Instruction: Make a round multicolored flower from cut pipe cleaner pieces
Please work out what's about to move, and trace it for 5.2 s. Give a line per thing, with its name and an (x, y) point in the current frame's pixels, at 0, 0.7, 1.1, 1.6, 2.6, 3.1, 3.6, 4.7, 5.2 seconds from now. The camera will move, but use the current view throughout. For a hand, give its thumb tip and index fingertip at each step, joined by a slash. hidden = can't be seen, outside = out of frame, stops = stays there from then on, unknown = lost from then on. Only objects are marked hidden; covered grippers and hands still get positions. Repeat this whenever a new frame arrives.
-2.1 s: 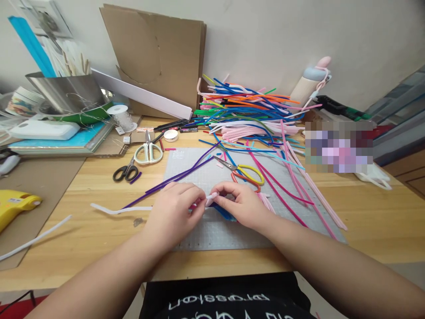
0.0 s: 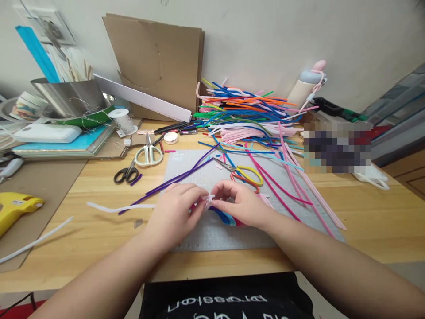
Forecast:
right hand: (212, 203)/(213, 197) (211, 200)/(208, 201) (211, 200)/(208, 201) (212, 199)/(211, 200) (217, 193)/(216, 196) (211, 201)/(207, 200) (211, 202)/(208, 203) (215, 198)/(212, 201) (214, 202)/(212, 206)

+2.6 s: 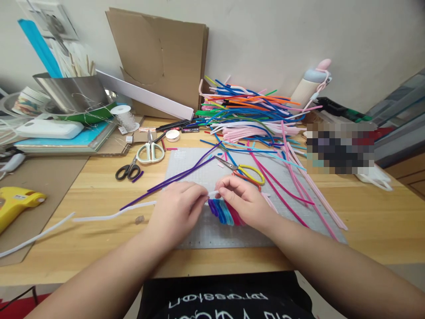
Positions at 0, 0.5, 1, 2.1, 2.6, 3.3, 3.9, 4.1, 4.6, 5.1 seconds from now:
left hand: (206, 198)/(207, 199) (205, 198)/(207, 198) (208, 200)/(209, 204) (205, 200)/(208, 203) (205, 199)/(208, 203) (209, 203)/(209, 206) (207, 204)/(208, 208) stops
right hand: (219, 190)/(218, 193) (213, 199)/(209, 198) (212, 200)/(210, 201) (217, 196)/(213, 199) (215, 199)/(214, 204) (220, 199)/(221, 203) (215, 201)/(211, 206) (215, 200)/(212, 205) (214, 198)/(214, 203) (221, 196)/(221, 203)

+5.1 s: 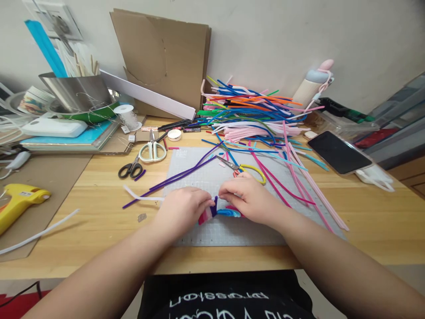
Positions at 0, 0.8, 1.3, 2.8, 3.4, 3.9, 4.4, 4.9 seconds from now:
multicolored pipe cleaner pieces on white stems: (218, 210) (218, 208) (218, 200) (210, 201) (210, 200) (209, 201) stops
left hand: (212, 201)/(208, 207) (211, 199)/(204, 204) (201, 195)/(202, 197) (199, 190)/(216, 176) (203, 189)/(209, 190) (205, 191)/(207, 195) (210, 196)/(207, 200) (210, 196)/(208, 201)
right hand: (222, 195)/(222, 202) (231, 185)/(233, 191) (233, 182)/(234, 187) (213, 200)/(207, 200) (216, 197)/(211, 198) (216, 197)/(211, 196) (215, 199)/(210, 198) (215, 199)/(214, 199)

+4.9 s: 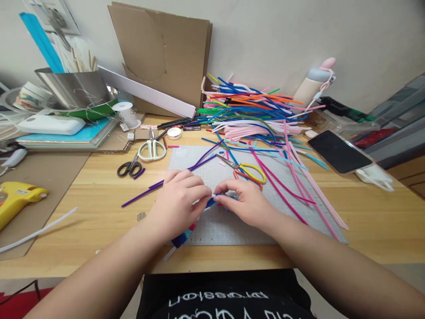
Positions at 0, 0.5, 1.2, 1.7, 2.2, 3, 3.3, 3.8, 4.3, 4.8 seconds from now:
left hand: (211, 195)/(208, 200) (209, 194)/(208, 199) (206, 197)/(203, 203) (206, 196)/(204, 201) (207, 197)/(205, 202) (207, 198)/(205, 202) (207, 198)/(205, 201) (208, 199)/(206, 204) (213, 203)/(210, 200) (214, 203)/(215, 196)

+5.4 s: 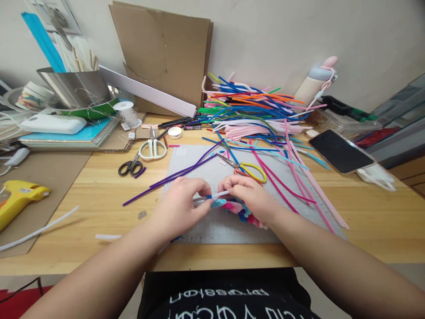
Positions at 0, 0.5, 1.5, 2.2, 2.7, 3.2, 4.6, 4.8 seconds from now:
multicolored pipe cleaner pieces on white stems: (216, 203) (215, 197) (207, 203) (208, 198) (210, 198) (209, 197) (210, 200) (213, 200)
left hand: (209, 201)/(209, 201) (206, 193)/(208, 190) (209, 187)/(212, 185) (204, 184)/(210, 182) (209, 188)/(207, 192) (205, 188)/(204, 193) (209, 191)/(207, 195) (213, 196)/(214, 188)
right hand: (228, 191)/(231, 195) (232, 186)/(237, 190) (201, 226)/(208, 202) (209, 199)/(204, 198) (211, 194)/(208, 195) (211, 194)/(210, 196) (214, 194)/(216, 198) (215, 195)/(216, 197)

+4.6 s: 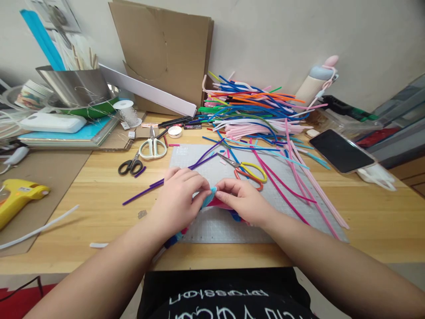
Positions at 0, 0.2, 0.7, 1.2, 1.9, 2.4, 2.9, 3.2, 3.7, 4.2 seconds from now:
multicolored pipe cleaner pieces on white stems: (210, 199) (213, 199) (217, 197) (211, 194) (212, 196) (212, 195) (213, 195) (214, 194) (214, 195) (214, 192)
left hand: (209, 191)/(207, 194) (213, 195)/(214, 188) (211, 195)/(211, 195) (205, 188)/(209, 186) (209, 191)/(209, 195) (208, 189)/(207, 194) (210, 191)/(211, 195) (210, 193)/(214, 192) (210, 191)/(210, 194) (210, 188)/(209, 192)
right hand: (214, 194)/(216, 198) (215, 194)/(216, 196) (228, 186)/(230, 189) (217, 196)/(215, 195) (214, 194)/(214, 195) (219, 191)/(216, 194) (219, 194)/(217, 198) (218, 194)/(213, 197) (220, 193)/(218, 191) (221, 190)/(219, 190)

